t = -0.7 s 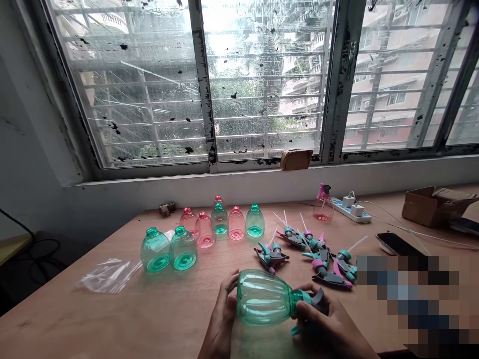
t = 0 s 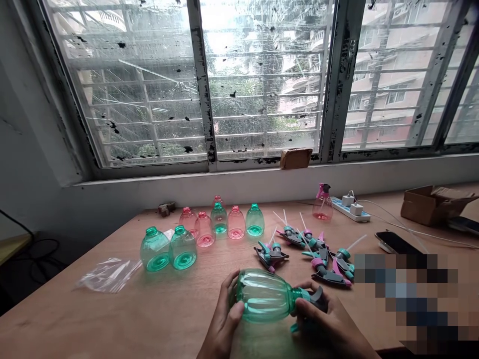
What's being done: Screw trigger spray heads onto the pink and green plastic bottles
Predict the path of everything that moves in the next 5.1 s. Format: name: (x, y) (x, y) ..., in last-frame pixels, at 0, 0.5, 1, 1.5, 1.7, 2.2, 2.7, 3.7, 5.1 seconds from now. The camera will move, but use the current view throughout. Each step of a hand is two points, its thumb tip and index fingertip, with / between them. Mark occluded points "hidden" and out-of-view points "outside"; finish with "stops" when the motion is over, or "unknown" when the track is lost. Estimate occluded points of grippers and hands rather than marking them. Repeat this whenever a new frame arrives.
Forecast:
left hand: (240, 298)/(240, 273) (252, 308)/(243, 272) (249, 304)/(242, 271) (258, 319)/(238, 271) (258, 319)/(241, 274) (255, 316)/(239, 272) (255, 312)/(241, 271) (256, 313)/(241, 274) (247, 308)/(233, 267)
right hand: (297, 299)/(297, 296) (298, 299)/(296, 296) (297, 300)/(296, 299) (297, 300)/(297, 297) (297, 300)/(296, 298) (297, 301)/(296, 298) (296, 302)/(295, 299) (294, 303)/(294, 302) (296, 304)/(298, 307)

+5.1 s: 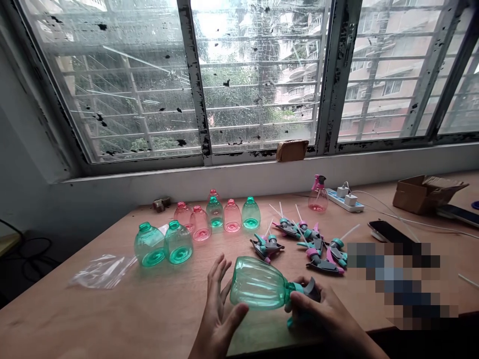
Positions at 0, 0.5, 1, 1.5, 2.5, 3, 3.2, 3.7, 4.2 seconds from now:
green plastic bottle: (258, 283) (257, 285) (258, 285) (272, 258) (268, 263) (267, 265) (266, 266) (259, 286) (258, 289)
teal and grey trigger spray head: (304, 293) (303, 295) (304, 295) (312, 283) (310, 285) (311, 286) (309, 286) (305, 296) (303, 296)
left hand: (240, 299)/(227, 260) (240, 285)/(241, 261) (242, 286)/(241, 261) (237, 289)/(242, 269) outside unknown
right hand: (289, 293)/(291, 295) (289, 293)/(289, 295) (289, 293)/(289, 294) (302, 274)/(302, 280) (299, 276)/(298, 279) (298, 278)/(296, 280) (298, 280)/(296, 279) (293, 293)/(292, 291) (289, 297)/(290, 295)

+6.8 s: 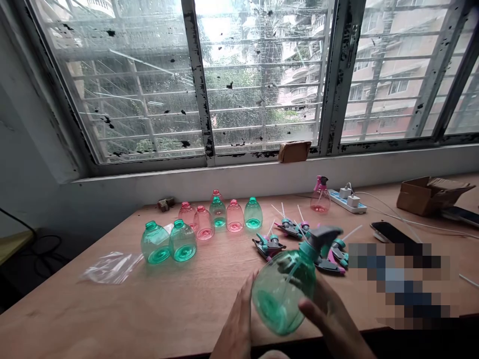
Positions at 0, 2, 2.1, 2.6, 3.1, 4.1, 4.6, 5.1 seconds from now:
green plastic bottle: (283, 292) (332, 210) stops
teal and grey trigger spray head: (320, 242) (342, 189) stops
pink plastic bottle: (234, 216) (234, 216) (234, 216) (233, 226) (231, 295) (224, 273) (235, 280) (256, 280)
pink and grey trigger spray head: (329, 266) (329, 266) (329, 266) (329, 266) (316, 263) (315, 275) (306, 281) (301, 284)
right hand: (298, 294)/(286, 261) (268, 316)/(262, 280) (270, 309)/(265, 280) (287, 287)/(282, 268) (312, 267)/(310, 250) (314, 265)/(310, 269) (305, 274)/(299, 270) (293, 282)/(288, 274)

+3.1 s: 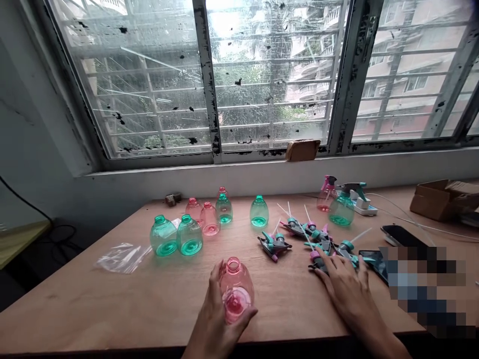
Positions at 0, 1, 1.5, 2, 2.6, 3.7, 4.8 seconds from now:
pink plastic bottle: (236, 290) (230, 269) (240, 276) (261, 277) (263, 284) stops
pink and grey trigger spray head: (322, 263) (321, 275) (312, 281) (308, 284) (311, 289) stops
left hand: (248, 306)/(225, 264) (215, 266)/(216, 256) (223, 267)/(228, 257) (248, 280)/(236, 254) (254, 292)/(238, 257) (251, 295)/(239, 260) (258, 305)/(239, 256)
right hand: (318, 267)/(316, 251) (320, 265)/(316, 269) (311, 274)/(305, 270) (299, 281)/(293, 273) (293, 292)/(293, 285) (297, 289)/(297, 282) (298, 288)/(296, 280)

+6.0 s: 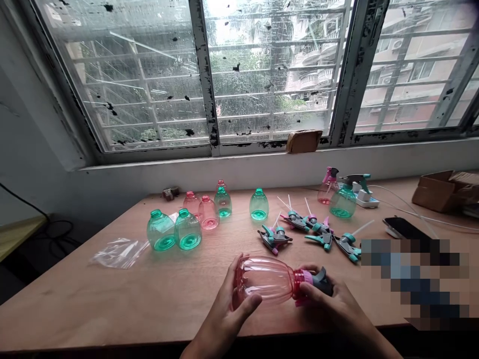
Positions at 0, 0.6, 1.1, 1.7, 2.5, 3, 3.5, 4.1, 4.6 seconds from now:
left hand: (255, 291)/(245, 255) (257, 291)/(246, 255) (260, 294)/(242, 250) (255, 292)/(240, 252) (261, 299)/(241, 251) (260, 300)/(241, 253) (256, 300)/(239, 252) (252, 290)/(242, 252) (258, 303)/(244, 255)

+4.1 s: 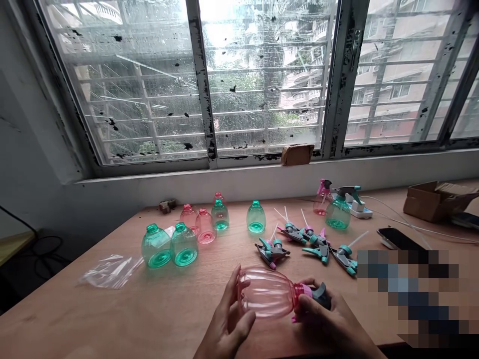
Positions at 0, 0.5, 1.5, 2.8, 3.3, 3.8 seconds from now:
left hand: (249, 308)/(240, 267) (256, 323)/(241, 270) (249, 315)/(237, 268) (244, 310)/(239, 270) stops
right hand: (300, 296)/(298, 290) (300, 298)/(297, 291) (295, 307)/(291, 296) (296, 301)/(293, 297) stops

